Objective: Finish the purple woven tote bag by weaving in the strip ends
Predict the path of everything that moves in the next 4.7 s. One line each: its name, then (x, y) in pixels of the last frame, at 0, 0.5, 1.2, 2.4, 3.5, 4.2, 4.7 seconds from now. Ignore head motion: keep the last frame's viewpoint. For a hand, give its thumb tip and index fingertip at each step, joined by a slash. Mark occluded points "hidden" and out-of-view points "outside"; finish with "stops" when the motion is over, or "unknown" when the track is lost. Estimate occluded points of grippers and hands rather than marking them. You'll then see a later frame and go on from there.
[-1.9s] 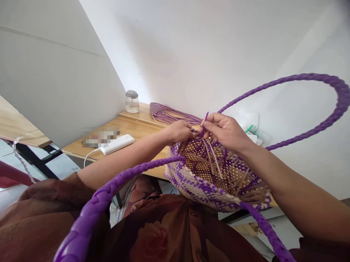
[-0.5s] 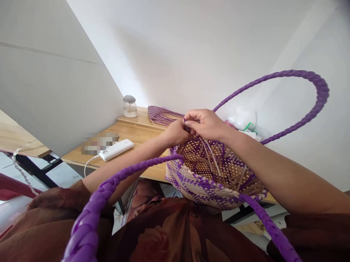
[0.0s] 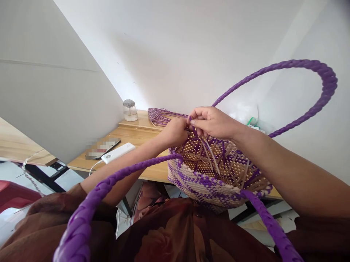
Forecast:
left hand: (188, 133)/(190, 134) (191, 134)/(194, 134) (188, 134)/(190, 133) (189, 137)/(194, 133) (189, 137)/(194, 132) (197, 133)/(197, 131) (196, 127)/(192, 129)
right hand: (191, 124)/(189, 123) (190, 123)/(187, 124) (193, 125)/(187, 127) (198, 124)/(191, 127) (198, 127)/(194, 131) (199, 125)/(195, 128) (199, 127)/(195, 131)

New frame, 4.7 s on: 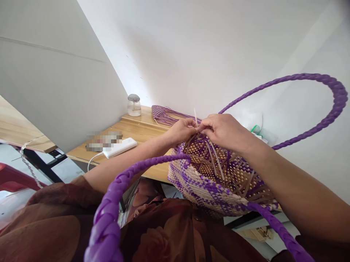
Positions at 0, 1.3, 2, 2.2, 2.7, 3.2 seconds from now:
right hand: (206, 129)/(201, 133) (200, 131)/(200, 131) (193, 127)/(192, 129) (198, 128)/(193, 131) (204, 125)/(198, 125) (202, 126)/(204, 130)

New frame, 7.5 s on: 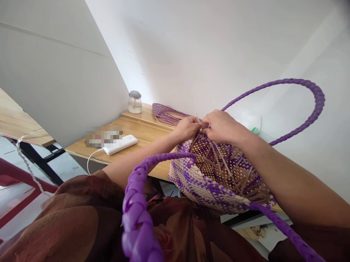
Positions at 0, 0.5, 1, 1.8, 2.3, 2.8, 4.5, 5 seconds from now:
purple and beige woven tote bag: (218, 172) (217, 172) (218, 174) (219, 178) (221, 178) stops
right hand: (210, 130)/(207, 133) (203, 130)/(205, 133) (202, 130)/(201, 132) (192, 151)/(189, 153) (195, 149)/(198, 154) (203, 150)/(202, 153) unknown

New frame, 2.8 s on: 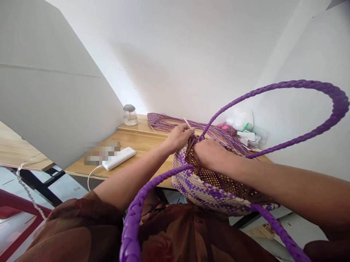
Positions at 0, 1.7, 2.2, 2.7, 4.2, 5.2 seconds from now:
purple and beige woven tote bag: (220, 180) (221, 178) (220, 180) (219, 179) (214, 173) (214, 178)
left hand: (195, 129)/(191, 135) (199, 142)/(200, 137) (197, 143)/(199, 137) (197, 141)/(198, 136) (195, 140)/(195, 135) (193, 142)/(197, 138)

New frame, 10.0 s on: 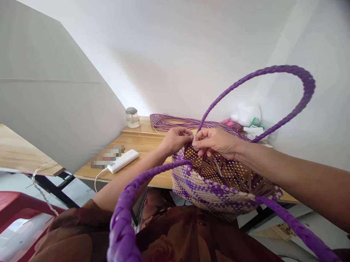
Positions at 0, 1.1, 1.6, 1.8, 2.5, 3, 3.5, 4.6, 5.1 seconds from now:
right hand: (191, 145)/(195, 143) (193, 137)/(194, 135) (191, 136)/(194, 137) (192, 137)/(196, 138) (191, 137)/(195, 140) (193, 138)/(193, 139) (193, 136)/(190, 137) (193, 145)/(193, 148) (186, 165)/(191, 168)

